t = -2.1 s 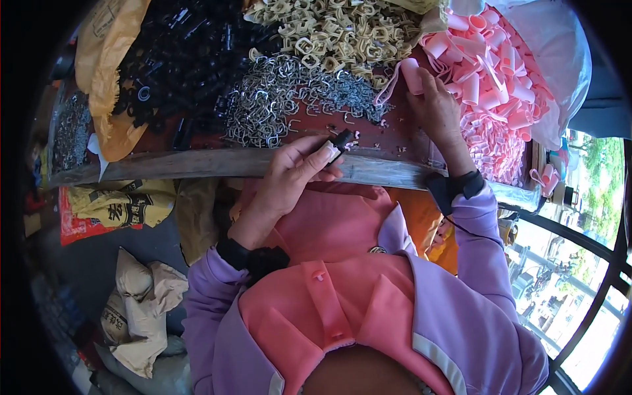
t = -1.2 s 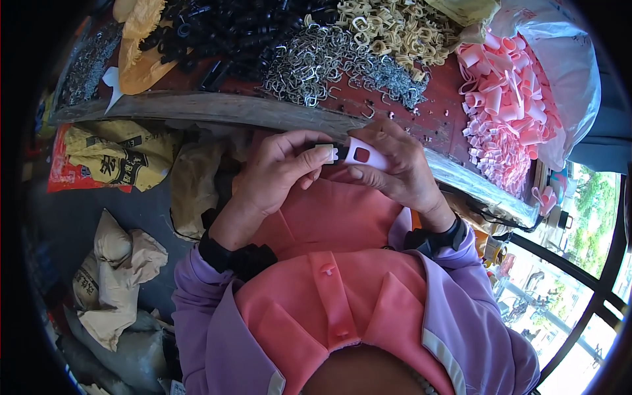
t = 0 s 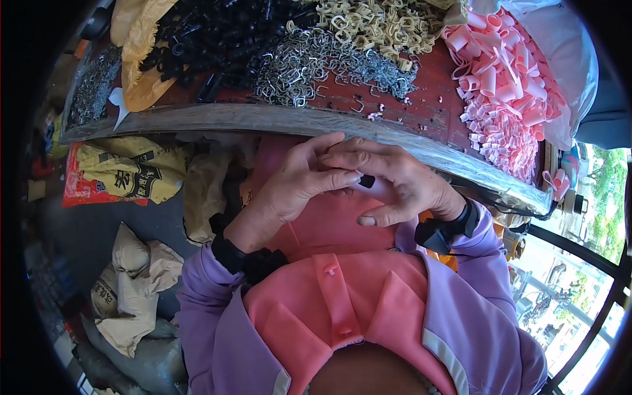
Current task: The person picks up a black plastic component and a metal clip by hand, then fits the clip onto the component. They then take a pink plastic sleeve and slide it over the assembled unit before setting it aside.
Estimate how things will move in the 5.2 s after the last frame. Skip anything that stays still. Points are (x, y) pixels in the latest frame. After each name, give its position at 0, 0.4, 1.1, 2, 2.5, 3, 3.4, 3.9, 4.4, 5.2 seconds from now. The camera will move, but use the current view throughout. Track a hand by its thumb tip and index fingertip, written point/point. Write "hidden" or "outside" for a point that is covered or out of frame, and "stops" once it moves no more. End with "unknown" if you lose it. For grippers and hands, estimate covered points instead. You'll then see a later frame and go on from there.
pink plastic sleeve: (373, 185) (411, 169) hidden hidden hidden hidden hidden hidden hidden hidden
black plastic component: (208, 87) (208, 87) hidden hidden (197, 82) (257, 101) (317, 108) (324, 126) (298, 119) (301, 98)
left hand: (350, 173)/(349, 137) (338, 167)/(345, 131) (223, 82)/(224, 63) (209, 91)/(208, 75) (202, 89)/(197, 75) (247, 100)/(263, 92) (300, 102)/(321, 104) (311, 124)/(332, 123) (286, 124)/(304, 119) (286, 105)/(300, 98)
right hand: (364, 227)/(330, 163) (407, 176)/(406, 154) (461, 174)/(464, 169) (358, 92)/(359, 86) (349, 85)/(352, 82) (350, 85)/(351, 80) (345, 112)/(347, 102) (334, 136)/(331, 127) (325, 105)/(325, 97) (337, 95)/(333, 101)

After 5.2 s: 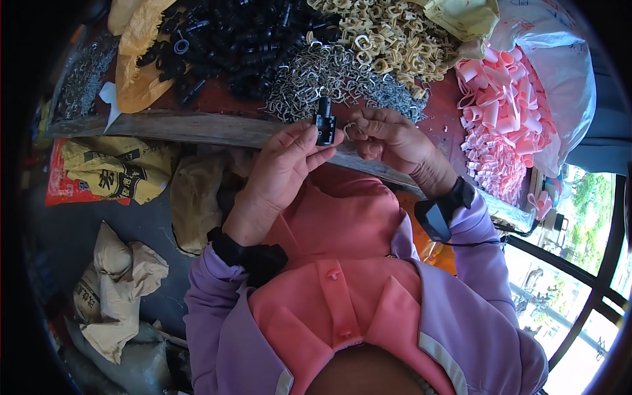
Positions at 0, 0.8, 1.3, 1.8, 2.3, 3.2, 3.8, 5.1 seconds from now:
black plastic component: (325, 123) (339, 133) (340, 136) (351, 145) (339, 138) (352, 132) (340, 145) (370, 150)
metal clip: (350, 129) (358, 144) hidden hidden hidden hidden hidden hidden
beige plastic latch: hidden hidden hidden hidden (429, 90) (372, 140) (340, 151) (368, 155)
left hand: (308, 129)/(321, 121) (321, 137)/(338, 133) (320, 145)/(337, 136) (335, 153)/(349, 148) (330, 147)/(342, 141) (341, 143)/(352, 131) (332, 148)/(343, 147) (360, 155)/(373, 148)
right hand: (357, 122)/(351, 127) (367, 153)/(367, 143) (349, 151)/(350, 145) (363, 145)/(362, 140) (429, 93)/(425, 92) (385, 134)/(380, 134) (420, 143)/(428, 137) (392, 153)/(389, 140)

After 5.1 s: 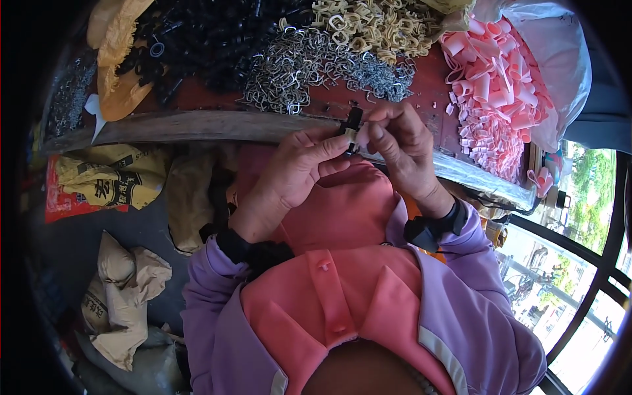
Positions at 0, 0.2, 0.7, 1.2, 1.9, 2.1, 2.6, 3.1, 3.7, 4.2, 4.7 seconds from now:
black plastic component: (351, 130) (355, 130) (349, 131) (346, 130) (339, 151) (350, 161) (339, 144) (367, 159) hidden hidden hidden
beige plastic latch: (350, 135) (355, 136) (345, 138) (342, 136) (342, 153) (341, 158) hidden hidden hidden hidden hidden
pink plastic sleeve: hidden hidden hidden (525, 101) (358, 152) (365, 163) (352, 156) (374, 166) (368, 185) hidden hidden
left hand: (340, 136)/(354, 128) (344, 139)/(356, 131) (343, 135)/(353, 132) (341, 131)/(344, 127) (343, 146)/(345, 136) (346, 154)/(350, 145) (344, 143)/(346, 129) (350, 140)/(334, 111) (361, 110)/(370, 72) (196, 71)/(188, 54) (196, 86)/(201, 69)
right hand: (373, 131)/(370, 117) (366, 136)/(367, 124) (441, 95)/(456, 82) (526, 109)/(530, 101) (366, 147)/(360, 138) (368, 142)/(362, 141) (355, 147)/(349, 132) (361, 203)/(341, 135) (361, 210)/(346, 167) (466, 246)/(470, 245) (399, 136)/(395, 129)

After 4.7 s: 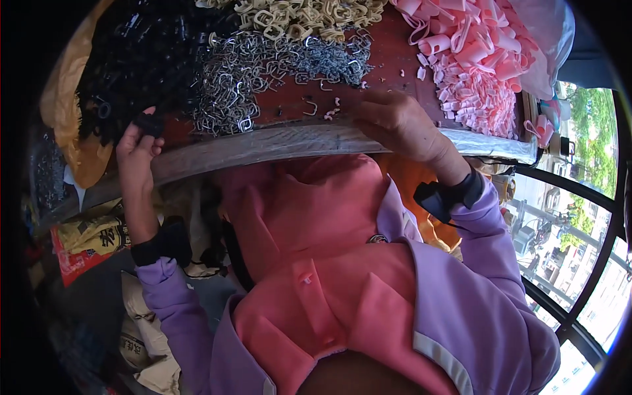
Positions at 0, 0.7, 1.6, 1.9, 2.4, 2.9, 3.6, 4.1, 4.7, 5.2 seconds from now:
black plastic component: (148, 124) (169, 138) (240, 159) (257, 161) (261, 145) (282, 139) (246, 146) (235, 145) (246, 124) (268, 131)
metal clip: hidden hidden hidden hidden hidden hidden hidden hidden (276, 98) (271, 142)
left hand: (151, 130)/(150, 111) (172, 141)/(175, 122) (267, 160)/(261, 147) (284, 151)/(276, 149) (285, 138)/(285, 136) (263, 144)/(286, 135) (232, 153)/(250, 146) (220, 155)/(237, 146) (231, 134)/(248, 125) (249, 143)/(266, 132)
right hand: (364, 120)/(357, 114) (319, 88)/(321, 81) (295, 136)/(289, 133) (291, 144)/(282, 154) (301, 132)/(292, 139) (295, 153)/(293, 143) (266, 121)/(262, 109) (259, 101)/(260, 92) (283, 91)/(281, 100) (284, 137)/(281, 128)

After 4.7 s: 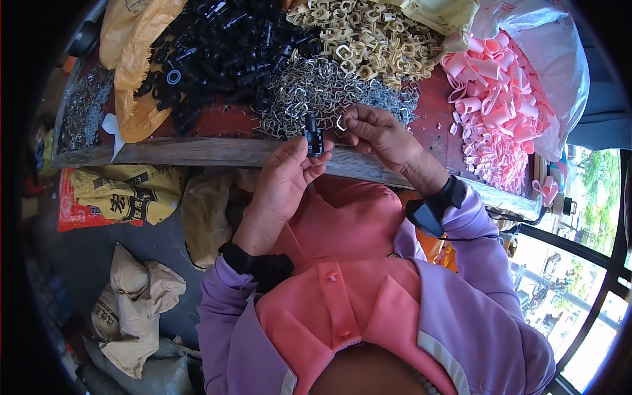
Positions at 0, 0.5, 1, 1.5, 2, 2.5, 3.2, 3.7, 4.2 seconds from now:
black plastic component: (313, 137) (332, 148) (341, 158) (335, 166) (326, 154) (329, 155) (350, 166) stops
metal clip: (341, 123) (337, 157) hidden hidden hidden hidden hidden hidden hidden
beige plastic latch: hidden hidden hidden hidden (426, 106) (405, 126) (356, 175) (352, 170) (349, 171)
beige plastic latch: hidden hidden hidden hidden (415, 109) (415, 136) stops
left hand: (299, 141)/(314, 138) (315, 153)/(329, 149) (329, 164)/(342, 154) (324, 170)/(337, 162) (316, 158)/(327, 154) (316, 159)/(326, 157) (337, 169)/(347, 160) (332, 170)/(344, 167) (339, 169)/(350, 167)
right hand: (348, 120)/(344, 126) (347, 156)/(348, 148) (356, 173)/(358, 166) (381, 119)/(381, 106) (426, 102)/(427, 105) (433, 137)/(437, 128) (367, 171)/(359, 161) (360, 163)/(360, 164) (349, 165)/(355, 160)

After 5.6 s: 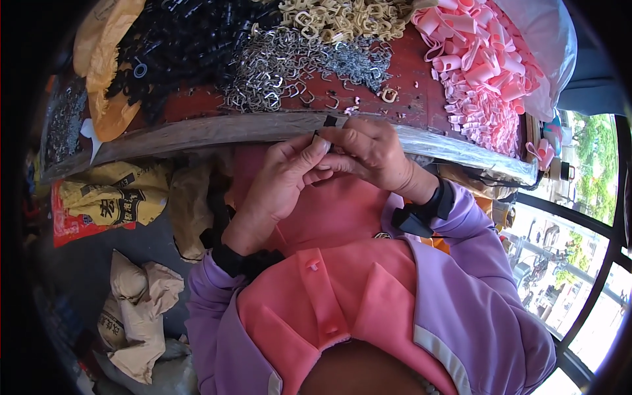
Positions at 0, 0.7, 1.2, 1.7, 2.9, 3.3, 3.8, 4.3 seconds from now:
black plastic component: (325, 132) (323, 137) (310, 128) (293, 119) (310, 164) (305, 172) (307, 179) (298, 178)
beige plastic latch: hidden (320, 141) (308, 134) hidden (299, 165) (296, 174) stops
pink plastic sleeve: (447, 63) (442, 59) (434, 50) hidden (329, 160) (350, 164) (334, 174) (330, 175)
left hand: (318, 142)/(332, 138) (318, 136)/(325, 131) (305, 129)/(313, 125) (285, 119)/(293, 109) (305, 162)/(309, 155) (295, 172)/(298, 158) (304, 177)/(309, 162) (301, 175)/(302, 158)
right hand: (329, 155)/(325, 128) (452, 67)/(450, 49) (441, 62)/(440, 42) (508, 61)/(510, 47) (324, 184)/(315, 154) (354, 184)/(342, 153) (331, 195)/(322, 170) (322, 192)/(317, 167)

